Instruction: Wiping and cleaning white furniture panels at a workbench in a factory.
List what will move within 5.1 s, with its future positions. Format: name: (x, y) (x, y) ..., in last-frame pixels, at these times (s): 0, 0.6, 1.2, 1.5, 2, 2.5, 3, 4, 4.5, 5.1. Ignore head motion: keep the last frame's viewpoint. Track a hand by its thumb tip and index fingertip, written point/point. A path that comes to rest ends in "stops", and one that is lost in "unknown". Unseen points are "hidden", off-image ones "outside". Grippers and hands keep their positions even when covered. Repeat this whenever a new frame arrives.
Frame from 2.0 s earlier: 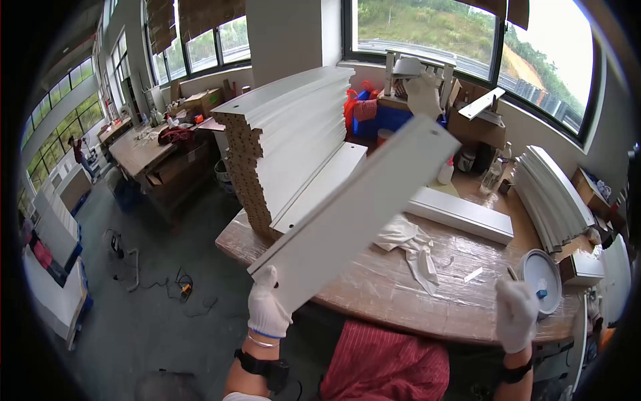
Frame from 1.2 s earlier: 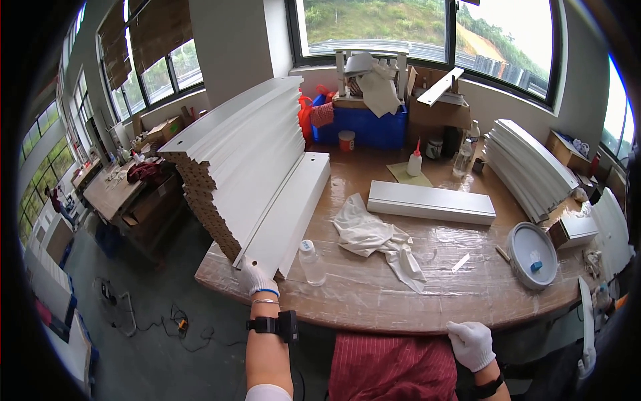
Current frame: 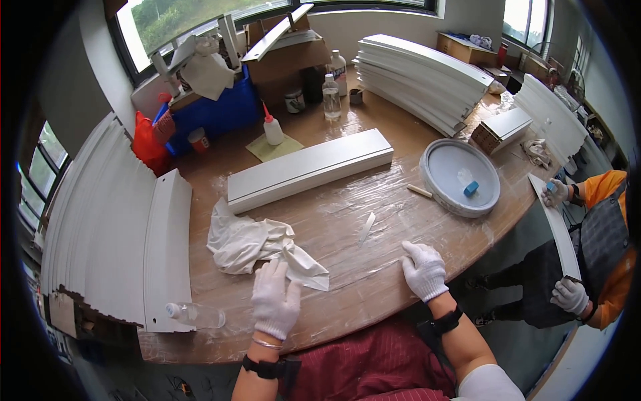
white cleaning cloth: (256, 242) (245, 239) (246, 232) (276, 220) stops
small cream stick: (420, 190) (420, 190) (420, 190) (420, 190) (450, 211) (478, 232) (504, 252) (510, 276) (525, 292) (512, 281)
left hand: (301, 286)/(289, 269) (322, 247)/(307, 228) (346, 209)/(321, 188) (345, 210)/(321, 189) (343, 210)/(319, 189) (352, 212)/(333, 187) (426, 222)/(412, 193) (434, 229)/(411, 202) (509, 308)/(498, 307) (431, 291)/(415, 255)
right hand: (403, 260)/(406, 244) (371, 229)/(368, 223) (397, 237)/(395, 229) (396, 230)/(394, 222) (400, 201)/(399, 192) (421, 211)/(420, 203) (502, 258)/(506, 247) (506, 285)/(512, 273) (523, 297)/(528, 287) (511, 290)/(516, 273)

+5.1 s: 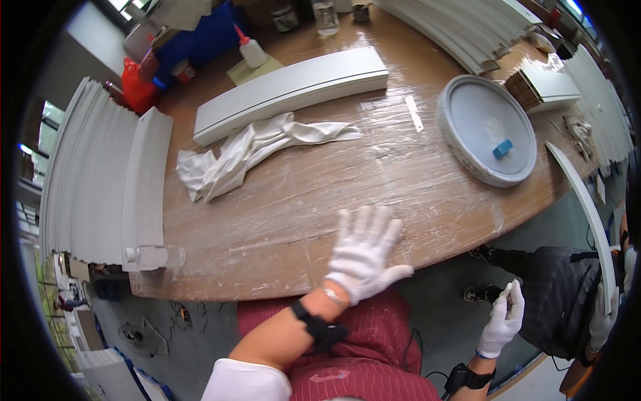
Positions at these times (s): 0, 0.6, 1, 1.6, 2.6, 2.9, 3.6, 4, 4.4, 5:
small cream stick: (508, 289) (474, 269) (444, 203) (455, 195) (390, 194) stops
clear bottle with white cap: (155, 257) (155, 257) (155, 257) (155, 257) (155, 257) (148, 236) (155, 202) (157, 218) stops
left hand: (405, 269)/(396, 219) (193, 321)/(190, 330) (406, 224)/(393, 182) (227, 190)/(202, 190) (248, 286)/(227, 268) (250, 228)/(248, 210) (200, 241)/(177, 234) (176, 321)/(168, 325) (224, 275)/(198, 254) (268, 184)/(257, 160)
right hand: (502, 300)/(515, 282) (471, 278)/(481, 258) (440, 213)/(452, 194) (452, 201)/(463, 186) (180, 233)/(157, 208) (145, 232)/(133, 219) (149, 188)/(140, 174) (144, 217)/(136, 200) (158, 227)/(147, 198) (399, 189)/(409, 187)

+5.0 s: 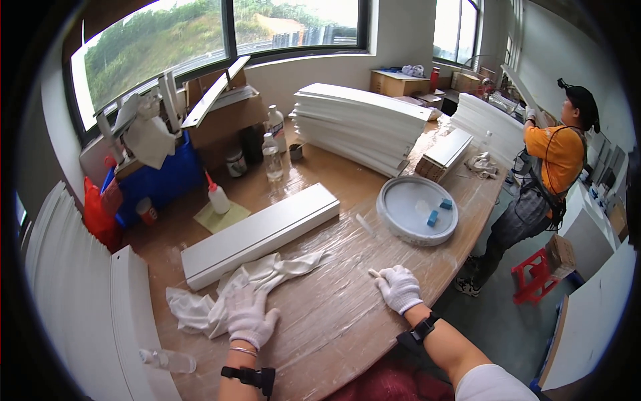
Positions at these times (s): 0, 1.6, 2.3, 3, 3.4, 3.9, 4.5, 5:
white grooved panel: (260, 230) (257, 235) (386, 310) (395, 309) (401, 307) (386, 311) (380, 315) (349, 317)
thin metal scraper blade: (365, 225) (349, 226) (539, 233) (537, 266) (535, 255) (506, 265) (512, 263) (446, 270)
left hand: (273, 312)/(256, 295) (198, 286)/(211, 282) (249, 379)/(258, 368) unknown
right hand: (377, 280)/(382, 276) (352, 218)/(350, 219) (535, 241)/(533, 237) (527, 255)/(528, 243) (532, 259)/(535, 246) (500, 270)/(505, 257) (508, 268)/(512, 256) (441, 275)/(439, 269)

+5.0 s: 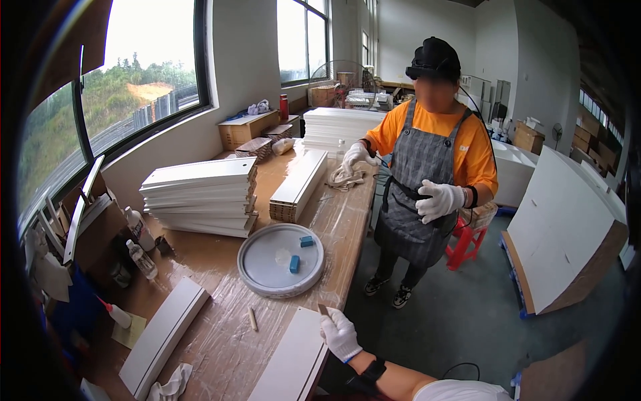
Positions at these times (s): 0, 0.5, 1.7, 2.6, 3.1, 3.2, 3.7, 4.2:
white grooved panel: (287, 371) (287, 377) (284, 386) stops
thin metal scraper blade: (324, 311) (292, 341) (282, 342) (282, 343) (282, 343) (282, 343) (303, 318) hidden
right hand: (321, 317)/(318, 311) (295, 348)/(293, 335) (287, 349)/(291, 344) (287, 350)/(289, 344) (286, 351)/(289, 343) (286, 351)/(289, 343) (307, 324)/(308, 320) (347, 294)/(348, 287)

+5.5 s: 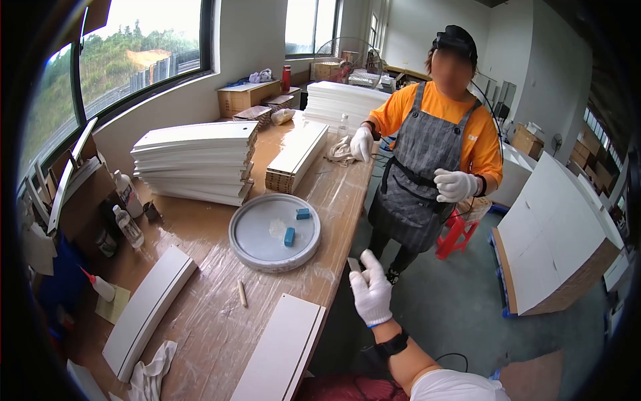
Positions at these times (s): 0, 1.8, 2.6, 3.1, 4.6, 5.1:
white grooved panel: (272, 364) (271, 361) (274, 359) (272, 359) (270, 385) (266, 391)
thin metal scraper blade: (354, 265) (273, 316) (377, 242) (284, 344) (322, 308) hidden
right hand: (354, 274)/(366, 255) (275, 323)/(275, 315) (377, 249)/(376, 240) (289, 347)/(284, 340) (325, 304)/(321, 303) (301, 312)/(298, 305)

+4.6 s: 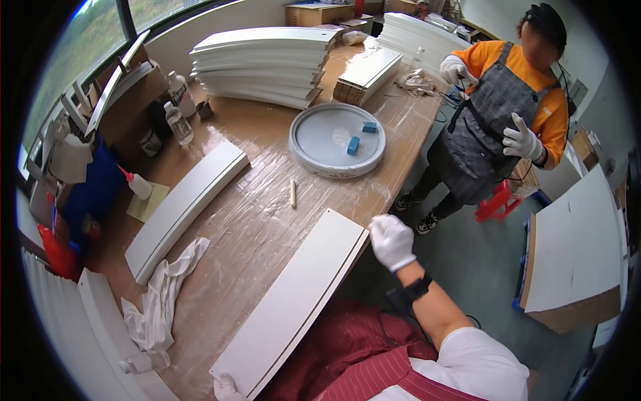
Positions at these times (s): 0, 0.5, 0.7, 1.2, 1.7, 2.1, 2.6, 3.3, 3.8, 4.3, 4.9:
white grooved panel: (291, 303) (286, 308) (291, 308) (295, 308) (288, 316) (279, 324) (274, 330) (283, 315) (297, 306) (293, 307) (300, 307)
thin metal scraper blade: (371, 228) hidden hidden hidden hidden hidden hidden hidden (375, 226) (327, 239) (371, 207)
left hand: (221, 374)/(223, 367) (222, 379)/(224, 372) (219, 379)/(224, 371) (223, 380)/(226, 373) (210, 392)/(228, 367) (211, 393)/(229, 364) (208, 395)/(231, 363) (201, 392)/(227, 365) (233, 382)/(223, 369) stops
right hand: (374, 224)/(371, 222) (346, 228)/(345, 220) (304, 272)/(297, 265) (320, 239)/(320, 236) (259, 317)/(254, 312) (237, 386)/(233, 385) (250, 346)/(241, 344) (262, 399)/(258, 396) (378, 223)/(378, 222) (337, 247)/(329, 237) (371, 211)/(372, 204)

